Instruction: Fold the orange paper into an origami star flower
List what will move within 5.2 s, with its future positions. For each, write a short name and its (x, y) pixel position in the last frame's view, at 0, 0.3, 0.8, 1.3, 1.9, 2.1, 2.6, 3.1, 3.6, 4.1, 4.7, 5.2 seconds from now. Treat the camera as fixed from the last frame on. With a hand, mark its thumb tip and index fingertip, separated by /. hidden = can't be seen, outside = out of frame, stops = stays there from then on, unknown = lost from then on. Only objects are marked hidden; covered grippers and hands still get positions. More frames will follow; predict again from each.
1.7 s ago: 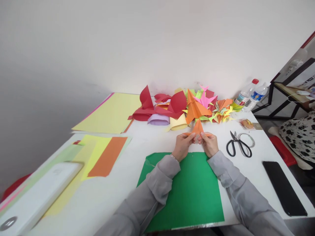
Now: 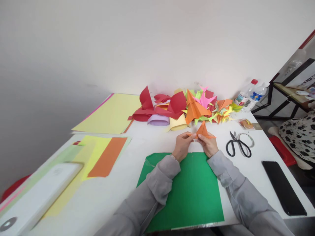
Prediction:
left hand: (196, 135)/(195, 137) (196, 136)/(194, 139) (195, 134)/(194, 138) (192, 131)/(193, 133) (193, 131)/(194, 133) (194, 133)/(194, 135) (194, 132)/(195, 132) (192, 131)/(193, 132) (190, 130)/(192, 131) (193, 132)/(192, 135) (200, 138)/(198, 140) (200, 136)/(198, 140)

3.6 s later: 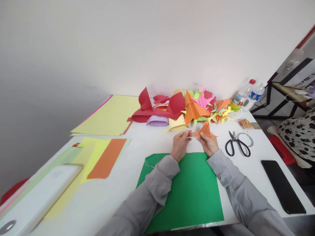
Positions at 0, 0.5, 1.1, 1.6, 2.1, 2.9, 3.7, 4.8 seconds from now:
left hand: (189, 130)/(191, 131) (192, 132)/(191, 135) (199, 138)/(197, 140) (199, 137)/(197, 140) (200, 137)/(199, 140) (199, 137)/(198, 139) (197, 136)/(195, 139) (197, 138)/(197, 136)
right hand: (201, 133)/(203, 131) (200, 133)/(202, 131) (199, 135)/(200, 133) (200, 133)/(201, 137) (200, 134)/(200, 137) (200, 133)/(200, 135) (197, 134)/(197, 133) (198, 134)/(197, 131)

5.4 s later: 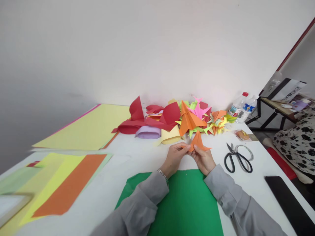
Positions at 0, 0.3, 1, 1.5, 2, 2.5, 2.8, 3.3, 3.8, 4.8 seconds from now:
orange origami star flower: (197, 142) (195, 144) (188, 149) (187, 150) stops
left hand: (191, 146)/(190, 151) (192, 147)/(192, 149) (193, 150)/(193, 150) (193, 150)/(192, 152) (194, 151)/(193, 154) (195, 152)/(193, 155) (196, 154)/(192, 156) (195, 155)/(191, 157) (192, 147)/(191, 152) (186, 140)/(187, 145)
right hand: (195, 146)/(196, 146) (193, 147)/(193, 149) (194, 146)/(195, 153) (194, 146)/(196, 154) (195, 145)/(195, 152) (195, 145)/(196, 153) (196, 145)/(196, 150) (205, 139)/(200, 144) (193, 147)/(194, 152) (192, 148)/(191, 153)

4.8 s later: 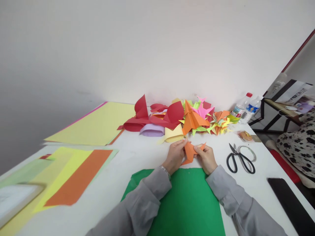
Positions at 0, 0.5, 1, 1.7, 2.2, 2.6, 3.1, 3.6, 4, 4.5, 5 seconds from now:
orange origami star flower: (190, 151) (190, 151) (192, 147) (192, 149) (196, 146) (194, 146) stops
left hand: (189, 139)/(190, 144) (187, 138)/(189, 144) (194, 145)/(193, 147) (187, 139)/(186, 143) (194, 146)/(193, 147) (193, 145)/(189, 148) (189, 142)/(188, 145) stops

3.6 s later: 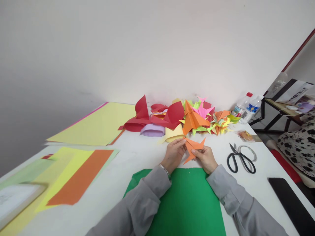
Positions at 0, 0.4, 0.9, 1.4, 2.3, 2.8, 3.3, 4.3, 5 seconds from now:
left hand: (187, 140)/(186, 141) (187, 139)/(187, 139) (187, 139)/(186, 143) (188, 139)/(189, 142) (191, 142)/(191, 146) (195, 148)/(191, 146) (192, 142)/(192, 144) (180, 133)/(186, 140) (194, 145)/(192, 145)

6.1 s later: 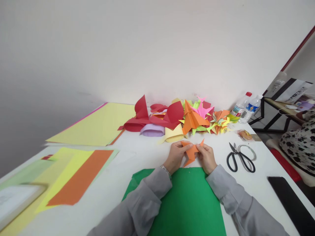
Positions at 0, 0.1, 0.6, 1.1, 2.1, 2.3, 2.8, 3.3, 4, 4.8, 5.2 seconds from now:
orange origami star flower: (192, 151) (192, 151) (191, 151) (191, 151) (191, 144) (191, 145) (192, 146) (195, 143) (196, 144) stops
left hand: (194, 145)/(192, 145) (194, 145)/(192, 145) (193, 145)/(191, 145) (190, 141)/(189, 141) (194, 145)/(192, 142) (191, 142)/(192, 142) (193, 144)/(193, 144) (197, 149)/(194, 146) (195, 146)/(194, 149) (188, 139)/(187, 145) (187, 138)/(186, 141)
right hand: (197, 145)/(195, 150) (197, 145)/(195, 149) (194, 147)/(194, 149) (195, 145)/(195, 148) (192, 148)/(193, 149) (192, 148)/(194, 149) (192, 148)/(192, 149) (196, 145)/(195, 145) stops

